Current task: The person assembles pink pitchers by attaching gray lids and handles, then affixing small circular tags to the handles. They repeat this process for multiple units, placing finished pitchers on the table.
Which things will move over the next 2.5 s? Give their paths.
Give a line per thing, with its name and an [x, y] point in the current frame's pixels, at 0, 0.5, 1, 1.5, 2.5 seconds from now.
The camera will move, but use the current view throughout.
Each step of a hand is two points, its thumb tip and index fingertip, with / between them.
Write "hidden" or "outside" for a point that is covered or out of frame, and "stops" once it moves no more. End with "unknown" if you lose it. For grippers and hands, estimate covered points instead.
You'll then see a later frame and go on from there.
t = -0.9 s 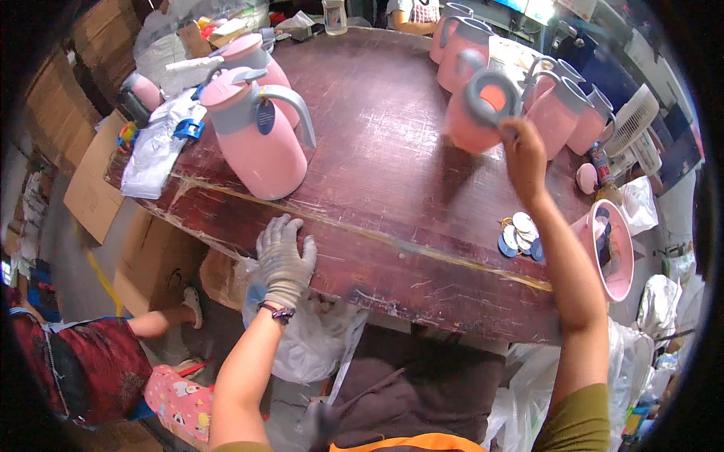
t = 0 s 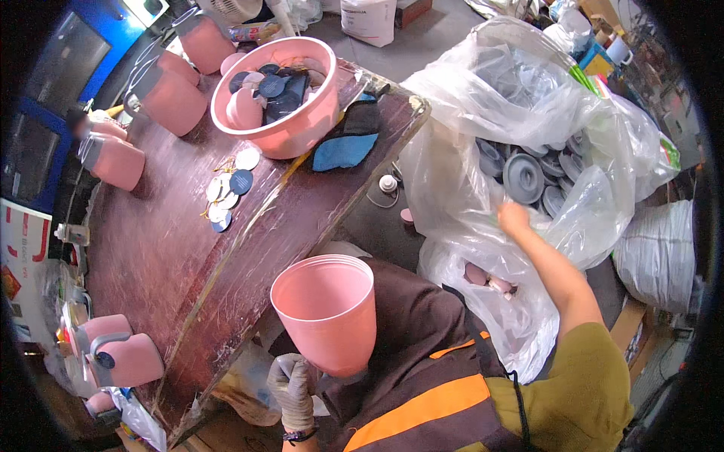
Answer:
pink pitcher with gray handle: [327, 316] [346, 327] [374, 348] [347, 360] [348, 356]
round gray lid: [524, 179] [513, 166] [372, 334] [351, 326] [353, 319]
left hand: [302, 362]/[303, 365] [327, 370]/[325, 371] [356, 391]/[349, 384] [347, 388]/[340, 383] [347, 383]/[333, 375]
right hand: [501, 209]/[503, 212] [504, 177]/[510, 178] [397, 330]/[376, 299] [382, 368]/[353, 331] [389, 354]/[364, 345]

